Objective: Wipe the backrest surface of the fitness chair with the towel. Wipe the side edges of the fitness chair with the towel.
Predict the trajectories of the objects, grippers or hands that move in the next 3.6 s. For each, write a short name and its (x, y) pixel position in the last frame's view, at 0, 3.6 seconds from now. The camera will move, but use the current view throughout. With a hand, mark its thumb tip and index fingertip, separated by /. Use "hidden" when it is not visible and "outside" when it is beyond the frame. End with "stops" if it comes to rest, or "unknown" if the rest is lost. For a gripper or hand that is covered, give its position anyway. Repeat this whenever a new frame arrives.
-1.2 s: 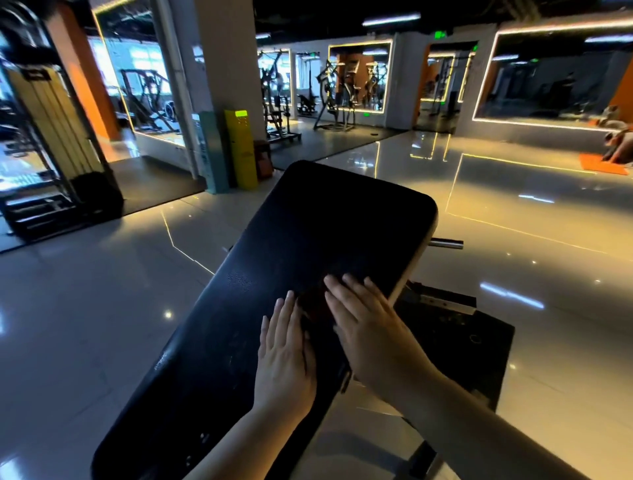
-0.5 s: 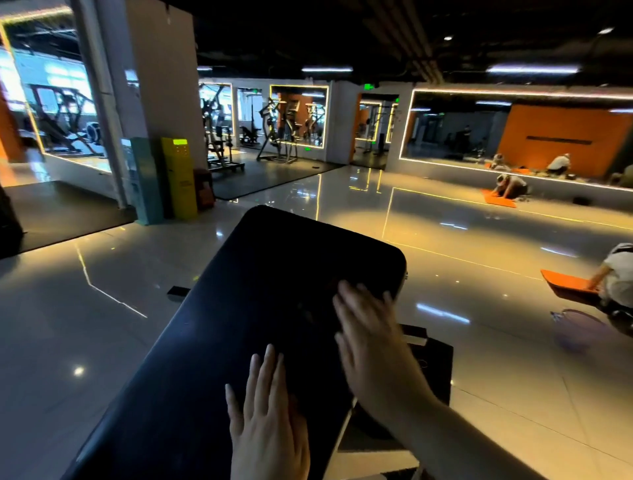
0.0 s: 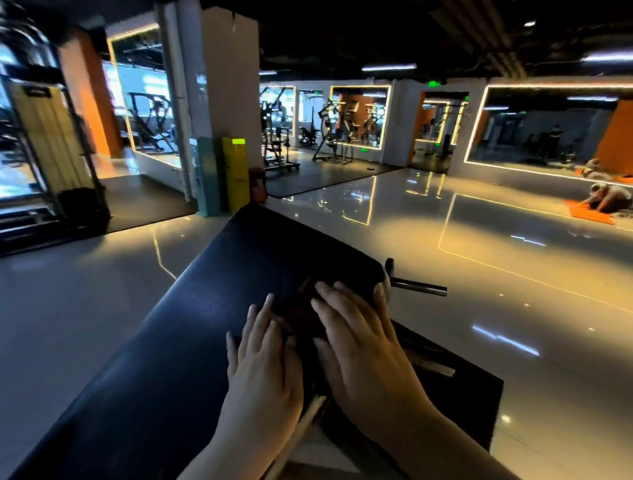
dark brown towel: (300, 312) (324, 243)
left hand: (287, 343)/(289, 296) (381, 233)/(350, 238)
right hand: (320, 338)/(317, 299) (336, 231)/(307, 225)

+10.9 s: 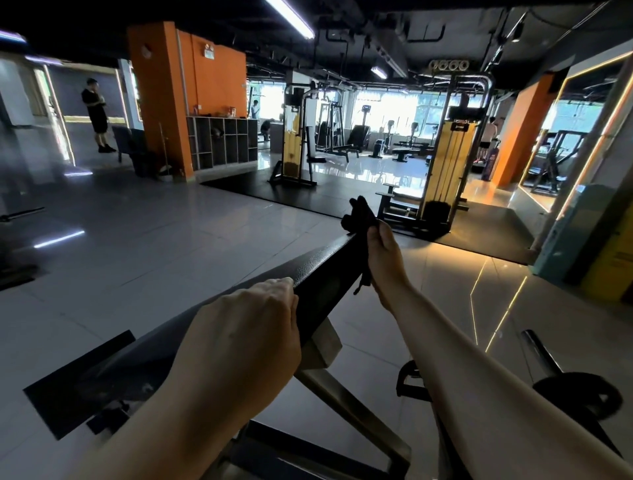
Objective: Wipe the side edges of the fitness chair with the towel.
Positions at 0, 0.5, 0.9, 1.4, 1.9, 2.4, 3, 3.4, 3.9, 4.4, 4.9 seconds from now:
dark brown towel: (361, 226) (356, 231) (305, 277) (258, 320) (219, 345) (281, 298) (360, 224) (278, 294) (171, 356) (178, 368) (197, 353)
left hand: (298, 296)/(295, 273) (299, 289)/(293, 251) (302, 306)/(300, 296) (242, 321)/(254, 341) (219, 345)/(227, 341) (277, 311)/(272, 311) (282, 308)/(281, 307) (275, 314)/(279, 317) (192, 409)/(209, 362) (154, 342)/(154, 342) (190, 383)/(190, 338)
right hand: (371, 228)/(359, 228) (363, 235)/(354, 227) (308, 302)/(306, 265) (278, 348)/(271, 298) (233, 385)/(224, 327) (290, 320)/(280, 280) (370, 228)/(359, 223) (283, 333)/(281, 284) (207, 377)/(210, 305) (213, 375)/(219, 314) (222, 367)/(219, 314)

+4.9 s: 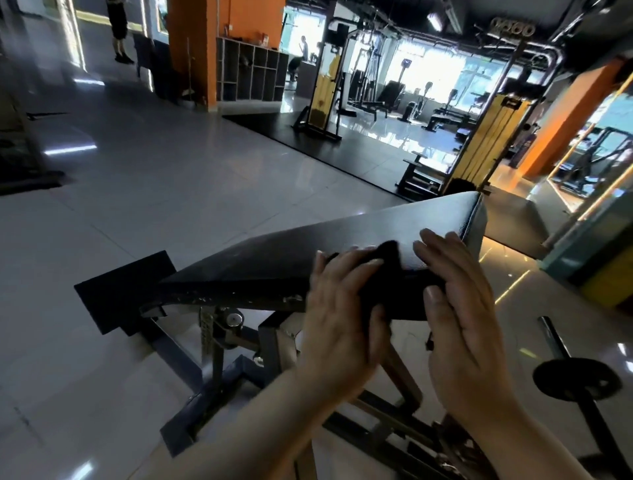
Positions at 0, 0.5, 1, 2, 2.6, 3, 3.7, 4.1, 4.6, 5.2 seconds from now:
dark brown towel: (381, 274) (342, 273) (295, 274) (315, 268) (312, 272) (336, 268) (391, 272) (401, 272) (321, 273) (257, 277)
left hand: (376, 298)/(371, 260) (339, 289)/(338, 259) (295, 287)/(292, 259) (317, 283)/(317, 255) (315, 289)/(314, 259) (338, 286)/(338, 255) (386, 294)/(377, 256) (406, 297)/(397, 256) (325, 292)/(320, 260) (254, 293)/(251, 265)
right hand: (432, 288)/(421, 243) (413, 276)/(404, 253) (377, 261)/(375, 257) (366, 270)/(373, 255) (367, 267)/(371, 257) (402, 282)/(406, 250) (433, 294)/(431, 235) (438, 286)/(432, 237) (345, 279)/(359, 256) (300, 283)/(314, 257)

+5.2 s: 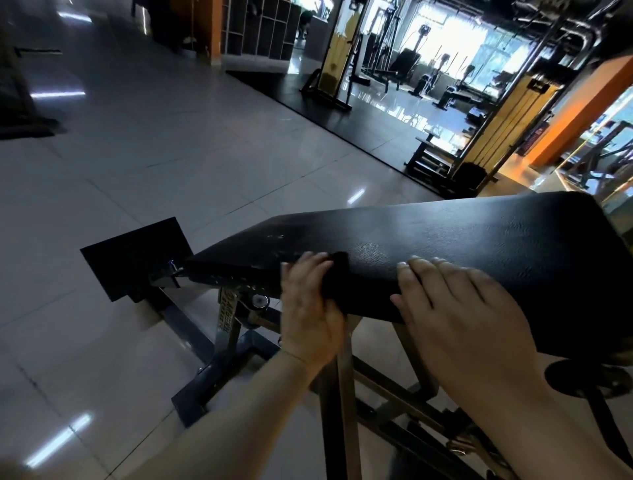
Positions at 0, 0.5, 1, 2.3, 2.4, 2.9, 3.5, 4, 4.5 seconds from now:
dark brown towel: (333, 273) (320, 272) (325, 270) (354, 278) (297, 269) (305, 255) (339, 233) (367, 230) (338, 217)
left hand: (329, 291)/(327, 259) (318, 292)/(311, 258) (320, 282)/(320, 255) (348, 294)/(346, 263) (291, 284)/(286, 250) (293, 258)/(307, 244) (335, 233)/(335, 216) (365, 236)/(371, 212) (345, 237)/(366, 213)
right hand: (407, 291)/(418, 260) (403, 292)/(409, 257) (442, 312)/(437, 266) (387, 298)/(405, 265) (380, 291)/(398, 261) (367, 279)/(383, 257) (345, 268)/(376, 257) (360, 267)/(396, 258) (356, 258)/(387, 252)

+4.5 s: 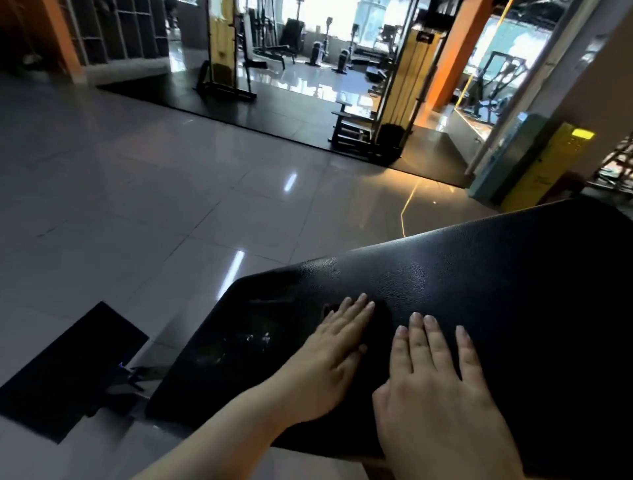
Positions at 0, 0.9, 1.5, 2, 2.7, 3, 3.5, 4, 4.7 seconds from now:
dark brown towel: (341, 317) (347, 286) (401, 256) (461, 263) (387, 274) (406, 271) (393, 242) (395, 241) (322, 251)
left hand: (363, 345)/(374, 298) (364, 320)/(380, 283) (410, 269)/(394, 240) (456, 290)/(464, 247) (370, 294)/(395, 261) (420, 312)/(445, 272) (395, 258)/(402, 232) (406, 264)/(415, 229) (324, 266)/(325, 243)
right hand: (395, 383)/(418, 344) (370, 354)/(398, 326) (456, 355)/(477, 329) (482, 355)/(470, 341) (468, 358)/(462, 347) (459, 353)/(461, 344) (463, 338)/(464, 321) (453, 338)/(470, 325) (354, 301)/(384, 283)

